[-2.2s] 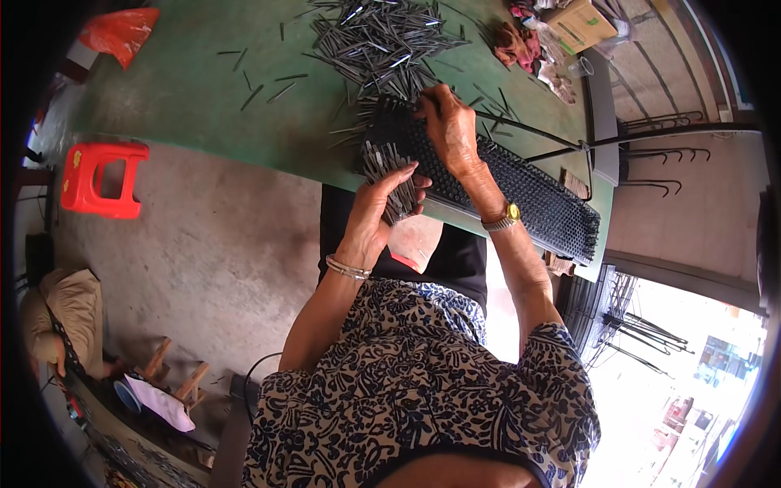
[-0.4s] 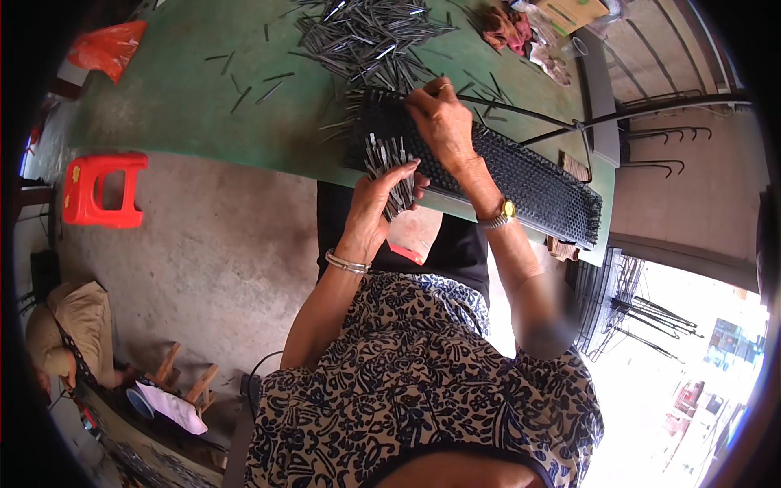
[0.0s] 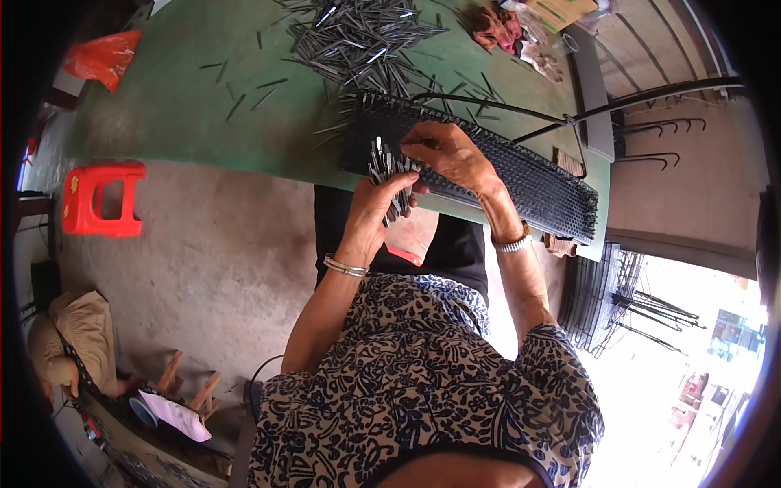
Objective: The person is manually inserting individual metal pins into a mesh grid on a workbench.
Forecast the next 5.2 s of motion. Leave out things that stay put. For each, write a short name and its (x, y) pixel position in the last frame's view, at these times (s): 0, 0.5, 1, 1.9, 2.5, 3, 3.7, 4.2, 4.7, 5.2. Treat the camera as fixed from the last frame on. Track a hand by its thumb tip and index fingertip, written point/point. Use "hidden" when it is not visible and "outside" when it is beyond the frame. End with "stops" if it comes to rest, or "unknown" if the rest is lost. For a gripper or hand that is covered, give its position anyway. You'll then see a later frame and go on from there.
bundle of dark metal pins: (390, 176) (387, 172) (383, 176) (381, 182) (384, 182) (385, 182) (386, 182) (405, 178) (420, 185) (422, 187)
single dark metal pin: hidden (417, 129) (437, 111) hidden hidden hidden hidden hidden hidden hidden
right hand: (406, 147)/(405, 142) (431, 112)/(428, 113) (450, 99)/(445, 103) (426, 98)/(426, 94) (417, 99)/(419, 94) (413, 107)/(415, 103) (424, 138)/(422, 141) (436, 107)/(440, 103) (427, 115)/(430, 109) (433, 149)/(428, 144)

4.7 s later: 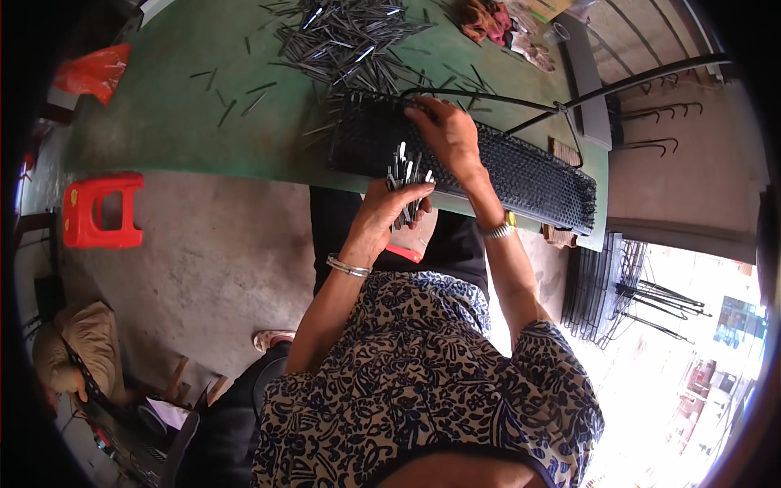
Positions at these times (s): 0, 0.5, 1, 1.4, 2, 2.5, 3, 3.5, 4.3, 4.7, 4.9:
left hand: (429, 183)/(430, 184) (432, 191)/(429, 194) (427, 185)/(432, 183) (424, 178)/(431, 175) (415, 174)/(419, 174) (414, 173)/(419, 174) (418, 177)/(421, 180) (419, 178)/(424, 182) (414, 175)/(425, 172) (413, 178)/(417, 175) (419, 175)/(421, 175)
right hand: (413, 111)/(416, 104) (420, 144)/(415, 140) (434, 103)/(436, 101) (423, 109)/(423, 103) (420, 163)/(419, 162) (424, 167)/(422, 164) (427, 169)/(424, 168) (429, 170)/(429, 169) (451, 108)/(452, 104) (448, 110)/(448, 107) (441, 113)/(441, 105)

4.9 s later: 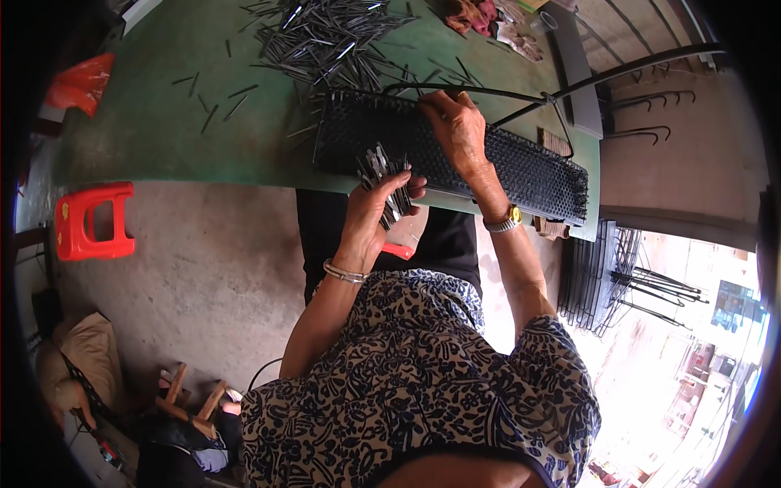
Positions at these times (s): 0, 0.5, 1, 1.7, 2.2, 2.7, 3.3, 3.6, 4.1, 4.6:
bundle of dark metal pins: (387, 182) (389, 183) (390, 182) (388, 178) (391, 178) (392, 184) (409, 197) (410, 196) (408, 188) (409, 183)
left hand: (407, 172)/(409, 172) (406, 172)/(413, 170) (412, 174)/(415, 174) (409, 170)/(416, 171) (414, 172)/(421, 173) (414, 174)/(417, 177) (426, 185)/(433, 188) (425, 184)/(431, 183) (427, 181)/(430, 179) (432, 182)/(434, 178)
right hand: (429, 107)/(428, 100) (419, 111)/(421, 102) (418, 165)/(419, 160) (423, 163)/(420, 162) (425, 164)/(421, 161) (457, 115)/(457, 111) (450, 105)/(452, 100) (449, 109)/(448, 103) (447, 133)/(449, 121) (440, 174)/(437, 171)

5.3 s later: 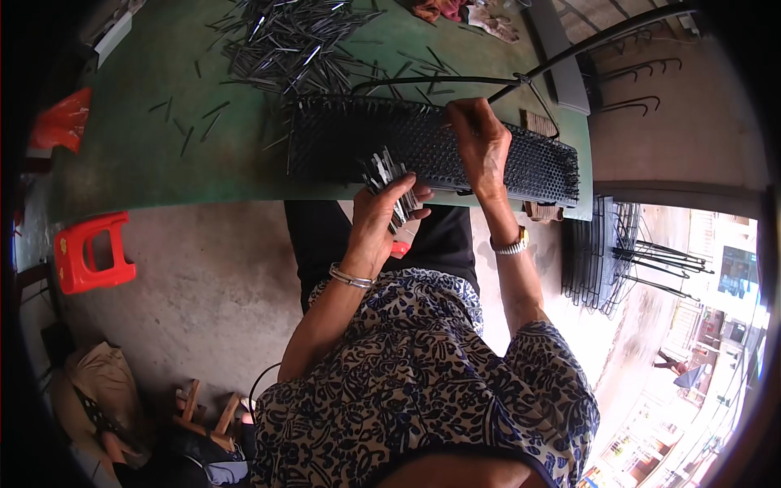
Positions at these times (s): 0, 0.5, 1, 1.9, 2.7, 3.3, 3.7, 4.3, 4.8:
bundle of dark metal pins: (392, 184) (400, 189) (397, 188) (397, 183) (398, 180) (407, 183) stops
left hand: (409, 176)/(413, 177) (417, 180)/(424, 182) (420, 181)/(422, 185) (417, 177)/(420, 178) (421, 177)/(424, 176) (432, 184)/(437, 182) (425, 174)/(425, 174) (429, 177)/(431, 178) (428, 175)/(433, 176)
right hand: (456, 110)/(457, 108) (443, 106)/(445, 103) (434, 109)/(434, 101) (435, 136)/(438, 127) (429, 165)/(424, 162) (436, 171)/(431, 169) (464, 132)/(457, 130) (453, 107)/(451, 103) (443, 107)/(442, 98)

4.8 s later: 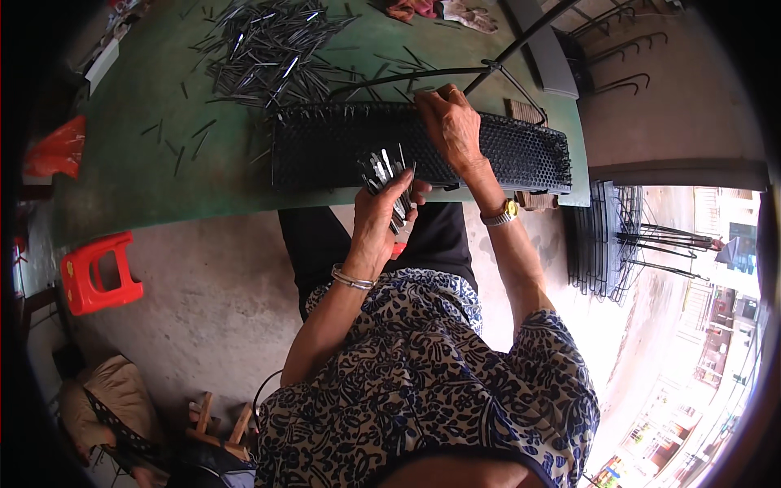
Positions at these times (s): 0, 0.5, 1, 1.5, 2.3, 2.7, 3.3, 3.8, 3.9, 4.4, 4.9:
bundle of dark metal pins: (390, 182) (392, 184) (400, 188) (403, 187) (403, 188) (406, 186) (409, 188) (412, 187) (411, 187) (422, 189) (422, 188)
left hand: (409, 172)/(414, 174) (408, 173)/(415, 174) (420, 178)/(421, 183) (424, 179)/(422, 188) (425, 175)/(425, 176) (425, 172)/(429, 171) (430, 175)/(433, 175) (434, 177)/(438, 175) stops
right hand: (421, 104)/(420, 96) (423, 133)/(427, 123) (454, 106)/(456, 106) (443, 103)/(445, 98) (445, 141)/(444, 139) (448, 102)/(451, 100) (434, 113)/(436, 103) (438, 170)/(434, 170) (440, 168)/(435, 170) (463, 105)/(463, 101) (450, 112)/(447, 103)

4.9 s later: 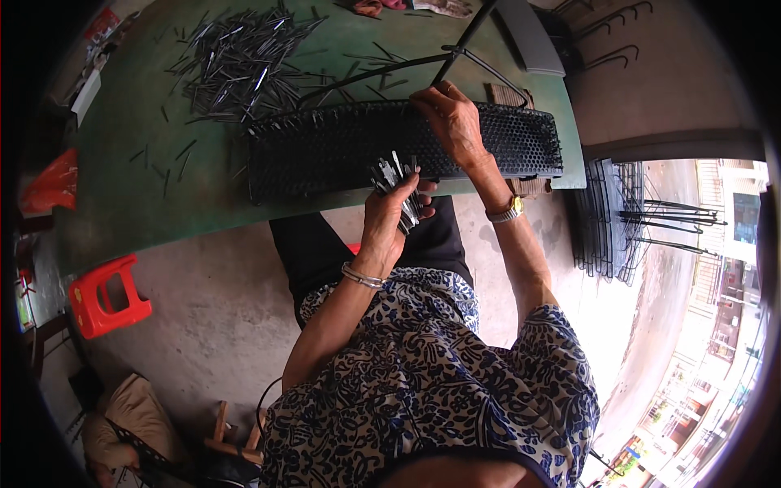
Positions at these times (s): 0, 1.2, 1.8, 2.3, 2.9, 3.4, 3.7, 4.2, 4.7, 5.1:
bundle of dark metal pins: (400, 187) (399, 187) (397, 182) (391, 184) (411, 197) (414, 195) (411, 195) (411, 190) stops
left hand: (414, 174)/(420, 172) (426, 179)/(429, 177) (423, 178)/(425, 176) (416, 174)/(418, 173) (424, 185)/(429, 181) (428, 186)/(433, 182) (428, 183)/(433, 186) (429, 177)/(434, 182) stops
right hand: (423, 103)/(419, 95) (423, 170)/(420, 168) (430, 158)/(425, 159) (454, 124)/(451, 122) (447, 97)/(449, 92) (445, 100)/(446, 96) (439, 102)/(439, 97) (441, 107)/(438, 99) (437, 107)/(434, 100) (440, 121)/(445, 106)

